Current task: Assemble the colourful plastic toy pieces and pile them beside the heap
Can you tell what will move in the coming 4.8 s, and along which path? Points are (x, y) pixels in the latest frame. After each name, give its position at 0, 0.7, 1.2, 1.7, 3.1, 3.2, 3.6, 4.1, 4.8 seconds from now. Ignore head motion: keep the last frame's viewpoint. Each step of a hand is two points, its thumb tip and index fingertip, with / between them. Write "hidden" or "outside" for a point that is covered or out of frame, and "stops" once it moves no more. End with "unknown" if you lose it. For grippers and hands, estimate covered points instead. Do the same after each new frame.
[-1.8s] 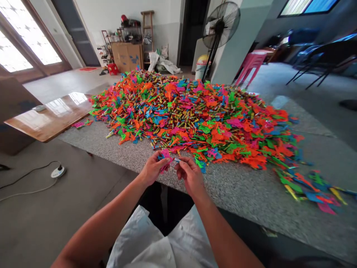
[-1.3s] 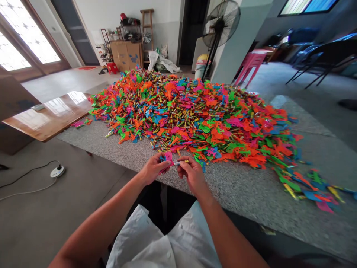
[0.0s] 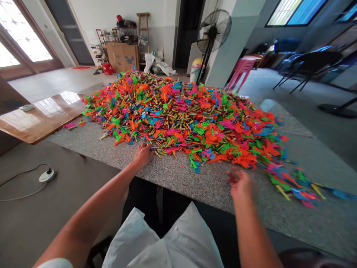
pink and orange plastic toy piece: hidden hidden hidden hidden (169, 163) (169, 164) (168, 167) (168, 170) (246, 163)
small gold foil tube: hidden hidden (157, 157) (158, 163) (178, 164) (177, 166) (178, 167) (179, 171) (252, 173)
left hand: (153, 152)/(153, 145) (114, 169)/(116, 168) outside (123, 174)/(124, 173) (169, 163)/(169, 161) (170, 164)/(169, 159) (171, 164)/(171, 165) (172, 166)/(171, 168) (185, 160)/(184, 159)
right hand: (241, 168)/(240, 169) (159, 161)/(160, 160) (155, 162)/(158, 160) (160, 163)/(161, 164) (179, 165)/(177, 164) (177, 167)/(176, 165) (179, 168)/(177, 166) (179, 173)/(177, 172) (253, 174)/(251, 173)

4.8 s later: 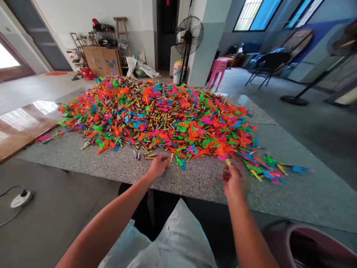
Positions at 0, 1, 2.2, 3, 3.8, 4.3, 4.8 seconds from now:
green and blue plastic toy piece: (181, 162) (170, 167) (166, 166) (164, 171) (164, 176) (166, 179) (170, 171)
small yellow foil tube: (172, 158) (172, 158) (182, 169) (174, 172) (167, 179) (173, 181) (187, 172)
green and orange plastic toy piece: hidden (155, 149) (146, 159) stops
left hand: (170, 160)/(170, 159) (152, 148)/(153, 151) (170, 172)/(164, 162) (170, 179)/(166, 168) (168, 184)/(171, 168) (169, 187)/(176, 165) (159, 155)/(164, 159)
right hand: (229, 164)/(228, 163) (173, 161)/(172, 160) (181, 171)/(178, 169) (176, 171)/(172, 169) (175, 178)/(170, 176) (175, 183)/(170, 180) (179, 172)/(176, 170)

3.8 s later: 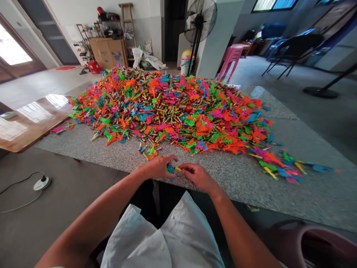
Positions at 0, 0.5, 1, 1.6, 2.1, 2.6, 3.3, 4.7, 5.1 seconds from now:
green and blue plastic toy piece: (170, 169) (172, 172) (177, 164) (175, 165) hidden hidden hidden hidden hidden
small yellow foil tube: (178, 170) (185, 172) (201, 163) (194, 164) hidden hidden hidden hidden hidden
green and orange plastic toy piece: (152, 153) (152, 153) (152, 153) (152, 153) (152, 149) (141, 151) (146, 158) (152, 156) (155, 156)
small pink foil tube: hidden hidden hidden hidden hidden (155, 148) (157, 157) (161, 163) (165, 163)
left hand: (174, 176)/(177, 161) (176, 179)/(183, 158) (166, 148)/(171, 152) (178, 162)/(177, 168) (156, 152)/(151, 150) (147, 150)/(144, 150) (150, 153)/(150, 154) (157, 155)/(154, 157) (162, 155)/(158, 159)
right hand: (182, 171)/(177, 169) (182, 176)/(176, 173) (186, 165)/(183, 163) (183, 168)/(182, 167) unknown

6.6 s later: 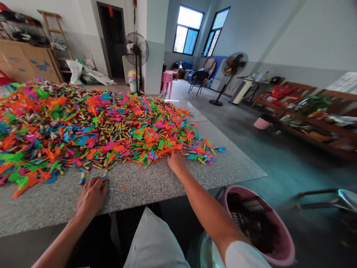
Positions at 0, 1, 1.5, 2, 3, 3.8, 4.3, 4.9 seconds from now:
orange plastic toy piece: hidden hidden hidden hidden (145, 186) (125, 187) (120, 190) (117, 178)
small magenta foil tube: hidden hidden hidden hidden (196, 155) (186, 163) (144, 190) (129, 188)
right hand: (169, 157)/(170, 153) (209, 150)/(211, 148) (208, 139)/(210, 137) (187, 138)/(189, 136) (158, 159)/(162, 150) (189, 164)/(187, 161) (146, 191)/(145, 190) (130, 189)/(129, 188)

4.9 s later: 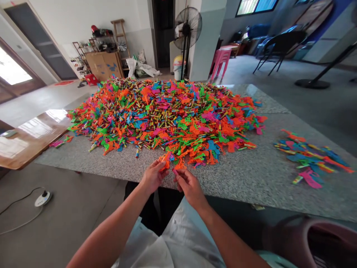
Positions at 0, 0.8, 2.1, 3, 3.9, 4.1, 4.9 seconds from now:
orange plastic toy piece: (166, 161) (167, 162) (187, 157) (274, 156) stops
small magenta foil tube: (176, 173) (175, 170) (196, 166) hidden hidden hidden hidden
blue and pink plastic toy piece: (171, 159) hidden (170, 157) (157, 152) (157, 160) (162, 167) (162, 173)
small blue foil tube: hidden hidden hidden (177, 156) (155, 159) (160, 159) (162, 166)
left hand: (166, 162)/(164, 161) (170, 161)/(167, 163) (166, 159)/(165, 161) (160, 152)/(159, 156) (156, 161)/(159, 158) (156, 162)/(164, 158) (163, 170)/(164, 169)
right hand: (176, 173)/(175, 172) (177, 171)/(173, 172) (198, 165)/(195, 170) (177, 158)/(173, 157) (161, 161)/(162, 159) (164, 160)/(165, 158) (171, 166)/(167, 163)

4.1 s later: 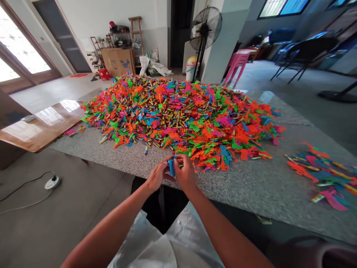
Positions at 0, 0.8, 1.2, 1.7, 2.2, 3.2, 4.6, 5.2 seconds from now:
blue and pink plastic toy piece: (171, 167) (173, 172) (173, 174) (175, 181) (267, 156) (286, 162) stops
small blue foil tube: (176, 158) (180, 166) (180, 168) (182, 176) (278, 167) (272, 162) stops
orange plastic toy piece: (192, 169) (192, 169) (192, 169) (192, 169) (192, 169) (153, 163) (161, 170) (166, 182)
small green foil tube: hidden hidden hidden (167, 162) (166, 162) (164, 162) (172, 165) (177, 177)
left hand: (167, 160)/(174, 158) (174, 169)/(173, 169) (174, 173)/(175, 173) (177, 178)/(175, 180) (175, 166)/(175, 164) (156, 164)/(152, 164) (167, 169)/(167, 173) (175, 184)/(171, 191)
right hand: (175, 159)/(176, 157) (183, 166)/(178, 163) (182, 170)/(177, 167) (183, 178)/(178, 175) (274, 169)/(277, 169) (166, 163)/(165, 162) (174, 163)/(172, 163) (177, 173)/(175, 173)

